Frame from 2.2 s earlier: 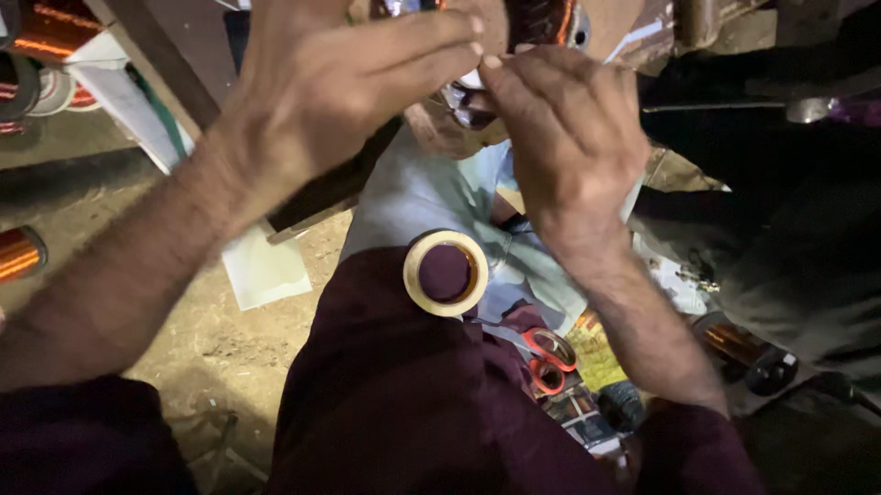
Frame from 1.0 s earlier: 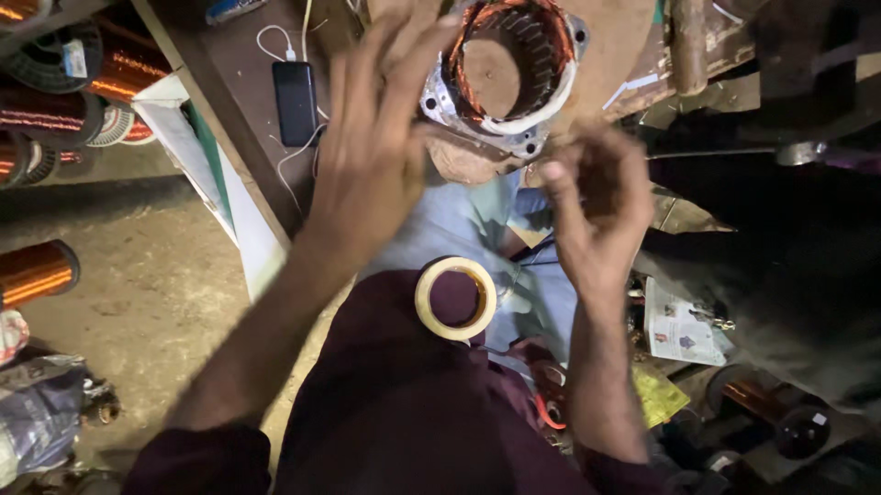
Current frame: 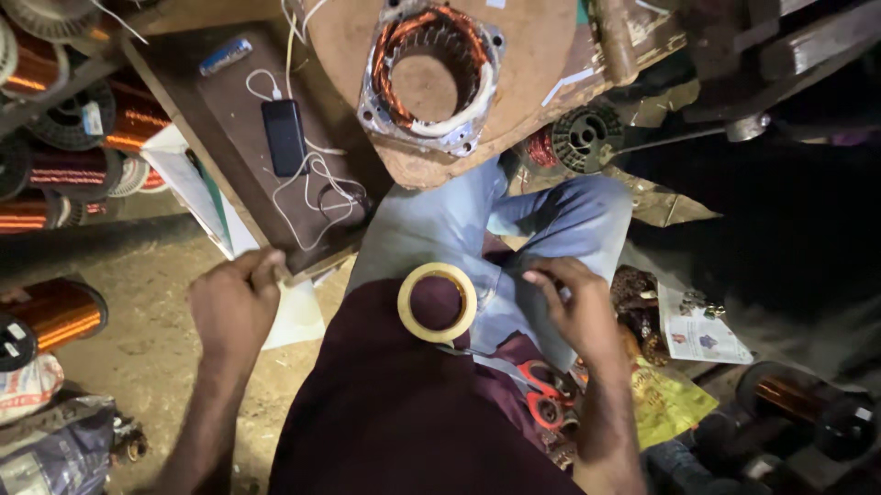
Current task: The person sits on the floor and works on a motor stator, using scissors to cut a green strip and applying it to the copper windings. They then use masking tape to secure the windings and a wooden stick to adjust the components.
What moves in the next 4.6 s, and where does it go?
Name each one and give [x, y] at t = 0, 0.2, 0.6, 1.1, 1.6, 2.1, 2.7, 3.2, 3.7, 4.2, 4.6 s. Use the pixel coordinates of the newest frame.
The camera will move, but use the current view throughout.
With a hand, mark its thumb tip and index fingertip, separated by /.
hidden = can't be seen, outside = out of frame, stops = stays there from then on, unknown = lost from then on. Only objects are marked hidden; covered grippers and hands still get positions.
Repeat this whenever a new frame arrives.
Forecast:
red-handled scissors: [520, 377] [520, 377] [520, 377] [521, 366] [518, 364] [521, 364] [522, 365] [525, 368] [502, 267] [306, 158] [465, 327]
long cream insulation sleeve: hidden hidden hidden outside outside outside outside outside outside [323, 3] [329, 27]
left hand: [274, 260]/[278, 253] [279, 274]/[275, 272] [275, 115]/[250, 111] outside outside outside outside [182, 33]/[191, 16] outside [220, 67]/[207, 29] [265, 82]/[259, 43]
right hand: [531, 275]/[531, 262] [531, 285]/[531, 268] [536, 394]/[532, 364] [536, 366]/[534, 354] [549, 381]/[536, 359] [541, 367]/[533, 354] [543, 373]/[532, 357] [555, 399]/[538, 370] [481, 301]/[471, 283] [302, 228]/[311, 208] [477, 382]/[472, 354]

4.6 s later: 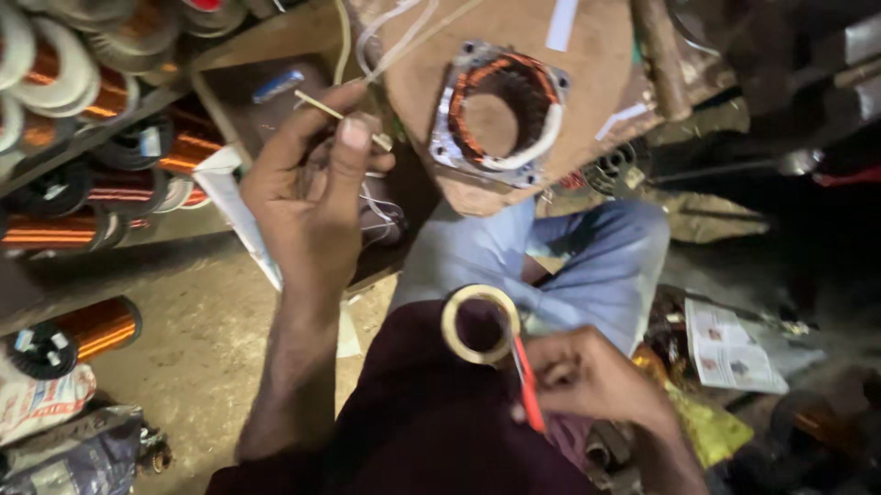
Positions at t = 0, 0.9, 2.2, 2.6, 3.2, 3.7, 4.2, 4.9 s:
red-handled scissors: [519, 355] [544, 406] stops
short cream sleeve piece: [343, 120] [526, 218] [526, 222] [526, 219] [501, 211] [534, 197] stops
left hand: [362, 126]/[357, 91] [523, 221]/[557, 206] [556, 239]/[550, 217] [553, 235]/[547, 214] [518, 223]/[515, 204] [522, 201]/[540, 181] [499, 239]/[504, 226] [405, 163]/[433, 154]
right hand: [528, 411]/[522, 381] [555, 216]/[572, 200] [590, 257]/[614, 245] [585, 253]/[605, 241] [546, 220]/[566, 203] [554, 306]/[555, 299] [521, 319]/[498, 304] [534, 158]/[533, 133]

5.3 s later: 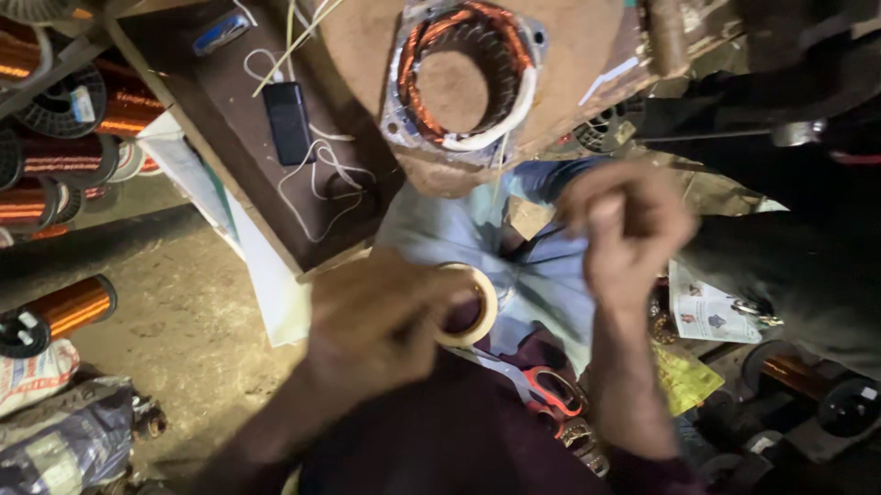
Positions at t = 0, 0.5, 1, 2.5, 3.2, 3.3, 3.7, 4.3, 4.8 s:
red-handled scissors: [520, 378] [520, 378] [520, 378] [552, 396] [365, 234] [351, 201] [432, 263] [506, 379] [503, 387]
long cream insulation sleeve: [306, 34] [306, 34] [306, 34] [306, 34] [409, 20] [407, 22] outside stops
left hand: [448, 279]/[457, 279] [497, 254]/[510, 235] [494, 252]/[507, 235] [301, 86]/[252, 22] [267, 94]/[236, 46] [266, 88]/[233, 38] [260, 114]/[236, 81] [375, 181]/[404, 155] [368, 171]/[376, 155]
right hand: [561, 195]/[562, 186] [543, 255]/[544, 240] [526, 245]/[527, 233] [589, 441]/[570, 398] [373, 329]/[340, 269] [332, 295]/[318, 236] [425, 361]/[427, 323] [508, 383]/[483, 350] [499, 400]/[484, 366]

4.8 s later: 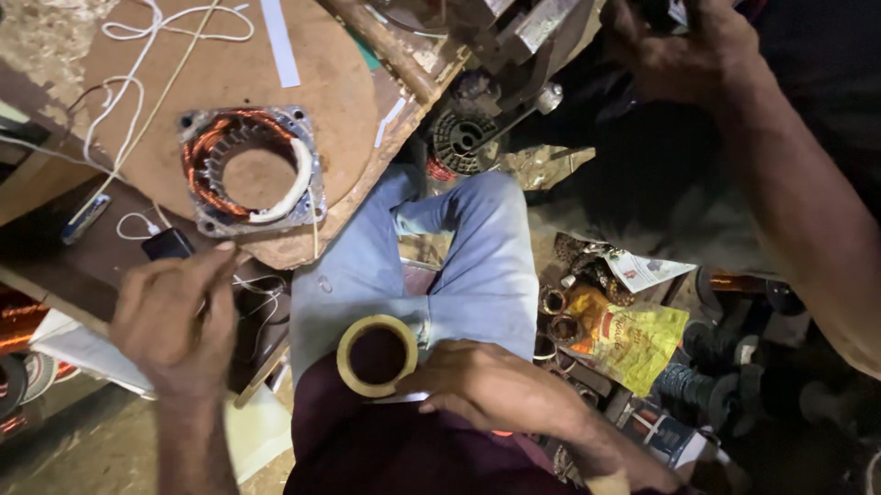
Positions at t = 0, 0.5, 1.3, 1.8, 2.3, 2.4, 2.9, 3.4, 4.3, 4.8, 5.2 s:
short cream sleeve piece: hidden [211, 271] [159, 271] [187, 262] [183, 275] [182, 278] [244, 284] [257, 254] [276, 213] [272, 228] [269, 241]
left hand: [224, 264]/[217, 247] [231, 264]/[206, 268] [143, 304]/[117, 284] [171, 294]/[141, 257] [173, 304]/[133, 270] [177, 304]/[135, 274] [239, 305]/[204, 290] [277, 266]/[258, 245] [293, 221]/[246, 171] [261, 249]/[263, 226] [256, 242]/[255, 228]
right hand: [423, 407]/[398, 384] [340, 390]/[301, 361] [301, 271]/[296, 252] [290, 288]/[283, 268] [282, 295]/[275, 278] [283, 296]/[273, 280] [254, 324]/[254, 254] [328, 331]/[324, 341] [327, 178]/[325, 167] [281, 264]/[273, 236] [280, 263]/[261, 237]

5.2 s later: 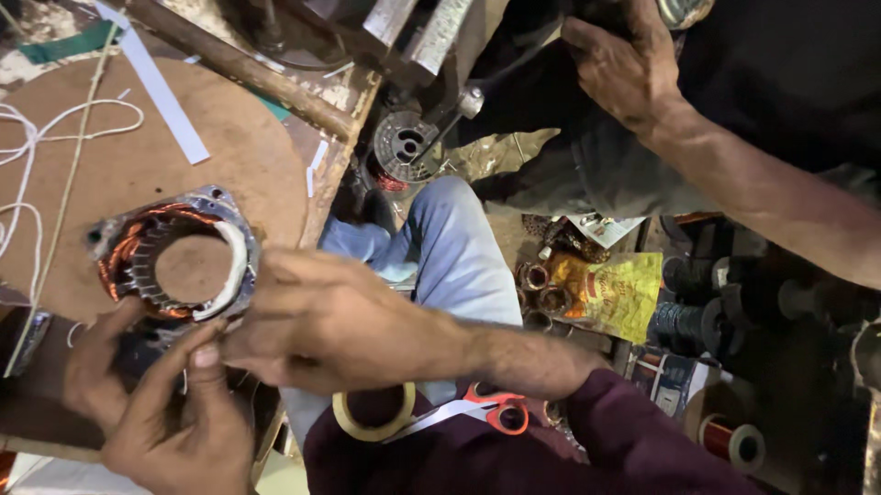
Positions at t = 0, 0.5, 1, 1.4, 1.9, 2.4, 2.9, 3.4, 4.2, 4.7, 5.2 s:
red-handled scissors: [461, 408] [461, 408] [461, 408] [461, 408] [461, 408] [465, 396] [385, 388] [160, 380] [455, 402] stops
long cream insulation sleeve: [76, 158] [76, 158] [76, 158] [76, 158] [76, 158] outside outside outside stops
short cream sleeve piece: [231, 327] [216, 325] [212, 332] [209, 318] [193, 328] stops
left hand: [215, 337]/[210, 323] [221, 344]/[217, 342] [231, 345]/[217, 330] [245, 339]/[227, 328] outside [3, 348]/outside outside outside [224, 368]/[209, 358] [200, 350]/[184, 338] [177, 340]/[156, 333]
right hand: [248, 352]/[219, 332] [258, 337]/[251, 315] [247, 340]/[229, 322] [259, 321]/[231, 306] [352, 271]/[337, 242] [519, 401]/[483, 368] [445, 445]/[401, 420] [205, 445]/[216, 422] [319, 263]/[313, 250] [165, 241]/[121, 244] [160, 239]/[122, 239]

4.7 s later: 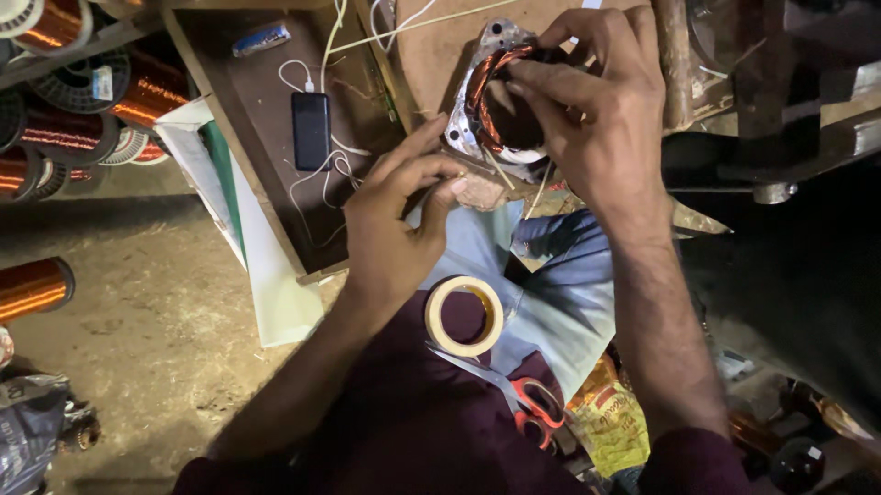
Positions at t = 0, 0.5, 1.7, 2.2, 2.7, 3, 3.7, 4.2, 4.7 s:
short cream sleeve piece: hidden hidden hidden hidden hidden hidden [449, 142] [453, 167] [459, 201]
left hand: [449, 182]/[455, 164] [452, 161]/[450, 143] [446, 153]/[444, 139] [446, 152]/[444, 137] [446, 151]/[444, 137] [447, 152]/[445, 138] [448, 145]/[455, 133] [391, 227]/[410, 222] [455, 219]/[444, 187]
right hand: [527, 89]/[519, 66] [522, 84]/[518, 62] [536, 77]/[538, 64] [524, 82]/[516, 45] [526, 86]/[523, 66] [524, 87]/[530, 73] [570, 56]/[520, 24] [502, 217]/[513, 197] [529, 249]/[556, 230]

